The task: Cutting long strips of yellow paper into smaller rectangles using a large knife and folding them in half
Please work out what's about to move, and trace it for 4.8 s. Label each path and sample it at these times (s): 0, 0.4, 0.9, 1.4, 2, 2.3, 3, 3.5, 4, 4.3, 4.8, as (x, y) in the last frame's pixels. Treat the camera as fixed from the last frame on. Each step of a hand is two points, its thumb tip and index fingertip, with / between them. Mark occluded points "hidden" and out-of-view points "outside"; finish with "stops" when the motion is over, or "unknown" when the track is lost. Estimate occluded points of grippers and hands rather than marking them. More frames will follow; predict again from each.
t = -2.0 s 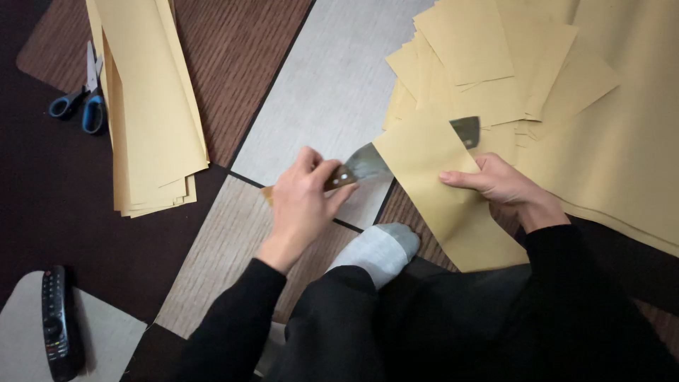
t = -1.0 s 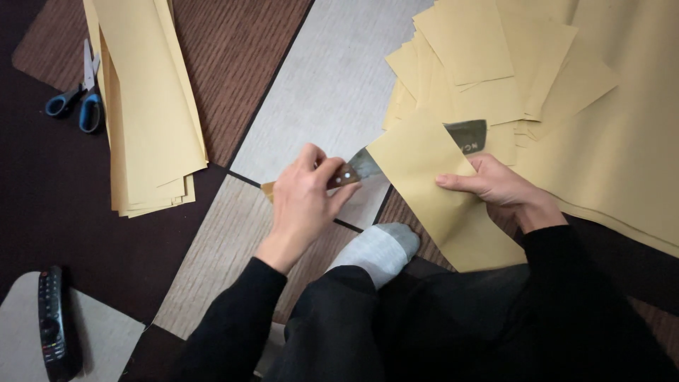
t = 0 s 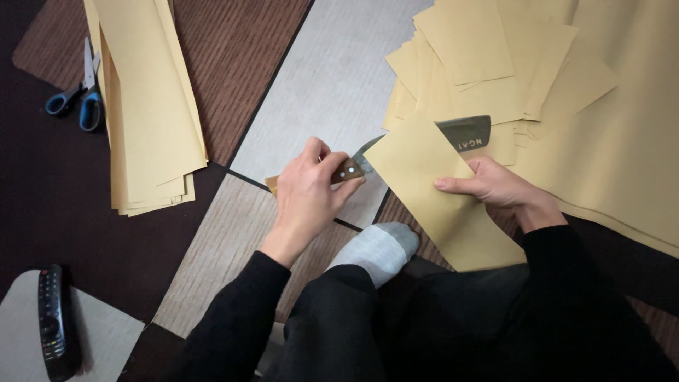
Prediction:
large knife with wooden handle: (366, 156) (326, 159) (367, 152) (324, 160) (363, 155) (336, 156) (244, 143) stops
yellow paper strip: (440, 195) (445, 192) (440, 198) (443, 196) (435, 202) (436, 203) (438, 186) (403, 173) (328, 162) (321, 168) (366, 168)
left hand: (360, 181)/(345, 162) (312, 187)/(296, 166) (356, 183)/(344, 162) (309, 189)/(294, 168) (346, 185)/(333, 164) (320, 185)/(305, 163) (244, 173)/(219, 164) (338, 157)/(327, 141) (267, 136)/(272, 144) (243, 141)/(254, 146) (375, 201)/(383, 159)
right hand: (431, 186)/(436, 190) (438, 184)/(443, 187) (428, 183)/(436, 186) (435, 190)/(440, 193) (426, 200)/(432, 199) (429, 202)/(435, 203) (435, 147)/(441, 150) (396, 138)/(397, 151) (411, 197)/(422, 197) (407, 175)/(410, 174) (407, 167)/(408, 174)

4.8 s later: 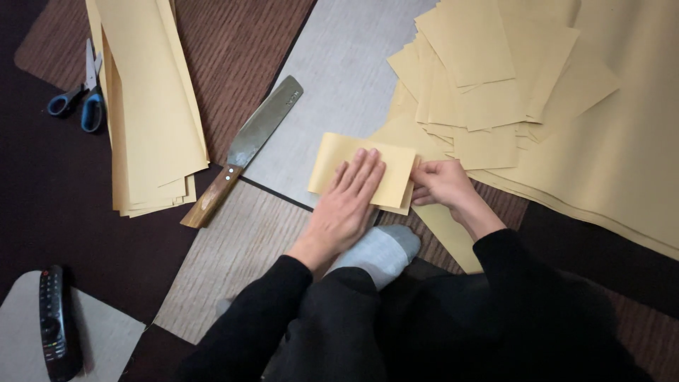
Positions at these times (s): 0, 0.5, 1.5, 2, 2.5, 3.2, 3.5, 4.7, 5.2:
left hand: (375, 204)/(383, 161) (400, 219)/(386, 170) (334, 189)/(336, 157) (333, 188)/(335, 157) (333, 188)/(336, 157) (333, 189)/(335, 157) (334, 188)/(335, 157) (333, 188)/(331, 156) (320, 220)/(321, 189)
right hand: (407, 169)/(408, 176) (405, 171)/(408, 178) (411, 172)/(412, 180) (410, 172)/(411, 181) (410, 172)/(412, 181) (410, 172)/(413, 182) (410, 171)/(413, 182) (343, 172)/(331, 153) (345, 174)/(333, 154)

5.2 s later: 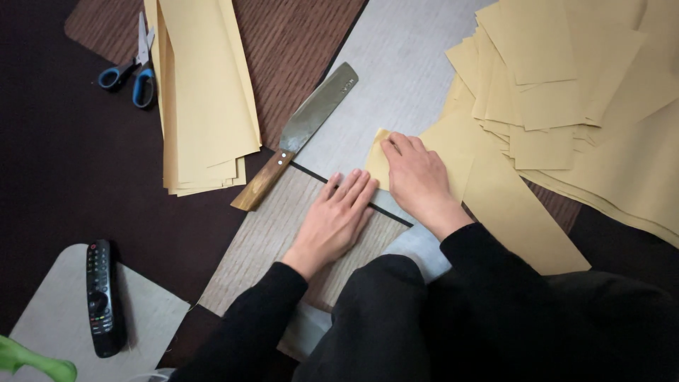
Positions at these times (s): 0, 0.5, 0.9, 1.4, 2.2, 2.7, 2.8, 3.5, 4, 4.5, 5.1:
large knife with wooden handle: (296, 135) (296, 135) (296, 135) (296, 135) (296, 135) (296, 135) (296, 135) (331, 130) (376, 145) stops
yellow paper strip: (422, 168) (421, 168) (422, 168) (407, 164) (449, 170) (471, 178) (480, 173) (515, 151) (522, 145) stops
left hand: (373, 210)/(376, 179) (370, 214)/(374, 185) (371, 217)/(373, 186) (371, 195)/(369, 176) (405, 143)/(401, 147) (380, 142)/(372, 133) (330, 141)/(316, 125) (324, 167)/(299, 149) (359, 179)/(340, 156) (362, 185)/(344, 163) (362, 185)/(343, 164)
right hand: (395, 166)/(383, 145) (386, 172)/(374, 152) (387, 154)/(377, 133) (412, 170)/(418, 130) (459, 177)/(465, 177) (474, 193)/(480, 199) (486, 184)/(484, 186) (524, 167)/(513, 168) (529, 161)/(515, 163) stops

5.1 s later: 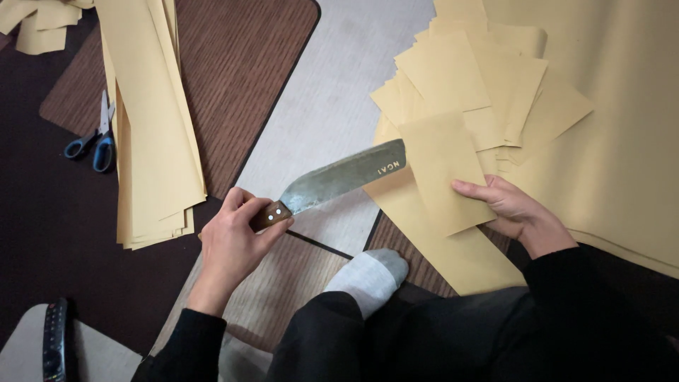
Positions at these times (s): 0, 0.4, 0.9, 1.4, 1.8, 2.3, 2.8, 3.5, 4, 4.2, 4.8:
large knife with wooden handle: (304, 192) (307, 194) (347, 183) (340, 183) (307, 189) (341, 186) (306, 191) (301, 189) (345, 190) (336, 186) (319, 190)
yellow paper strip: (446, 173) (444, 175) (417, 192) (416, 194) (423, 188) (407, 200) (413, 194) (409, 200) (404, 203) stops
left hand: (292, 227)/(274, 208) (291, 228)/(276, 209) (330, 211)/(314, 197) (322, 211)/(308, 194) (289, 216)/(274, 199) (326, 211)/(311, 196) (291, 220)/(276, 201) (288, 218)/(272, 199) (329, 215)/(318, 196) (324, 210)/(311, 195) (306, 217)/(292, 200)
right hand: (454, 186)/(446, 189) (451, 189)/(445, 192) (425, 204)/(428, 209) (423, 205)/(430, 210) (430, 199)/(437, 203) (413, 210)/(421, 216) (419, 204)/(427, 210) (415, 208)/(421, 213) (410, 212)/(418, 218) stops

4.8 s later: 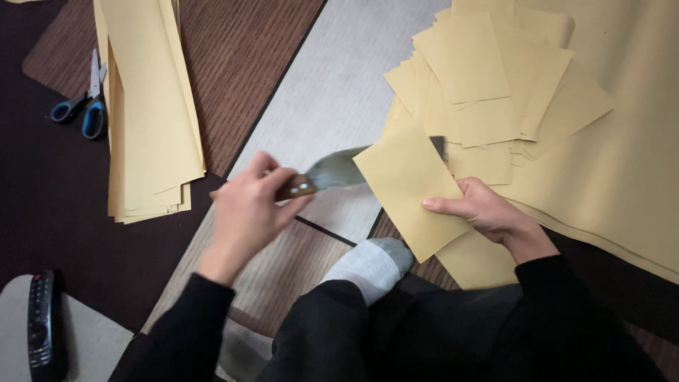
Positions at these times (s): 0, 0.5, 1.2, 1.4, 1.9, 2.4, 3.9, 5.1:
large knife with wooden handle: (331, 172) (332, 169) (356, 166) (347, 166) (334, 170) (334, 168) (288, 151) (294, 147)
yellow paper strip: (412, 193) (411, 196) (409, 199) (410, 199) (411, 200) (411, 204) (443, 155) (541, 51)
yellow paper strip: (472, 259) (472, 259) (472, 259) (472, 259) (472, 259) (472, 259) (472, 259) (446, 211)
left hand: (313, 199)/(299, 180) (309, 195)/(296, 173) (341, 194)/(329, 174) (329, 194)/(317, 172) (313, 197)/(301, 177) (312, 196)/(301, 172) (277, 182)/(257, 169) (374, 196)/(377, 173)
right hand: (420, 204)/(424, 209) (419, 207)/(426, 211) (415, 208)/(423, 211) (418, 211)/(425, 214) (420, 214)/(427, 217) (418, 218)/(425, 220) (448, 171)/(454, 155) (433, 208)/(453, 172)

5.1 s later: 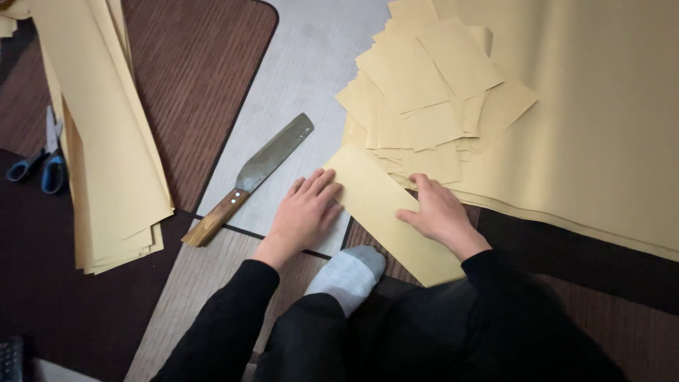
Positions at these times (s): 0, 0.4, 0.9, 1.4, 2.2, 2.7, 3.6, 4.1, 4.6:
yellow paper strip: (395, 215) (387, 194) (322, 192) (318, 193) (339, 201) stops
left hand: (341, 211)/(341, 189) (331, 202)/(325, 195) (263, 164)/(267, 169) (275, 193)/(268, 164) (368, 237)/(359, 198) (313, 221)/(307, 186) stops
right hand: (398, 214)/(411, 178) (394, 184)/(394, 179) (381, 219)/(379, 211) (380, 190)/(381, 193) (375, 188)/(376, 197) (380, 192)/(381, 199) stops

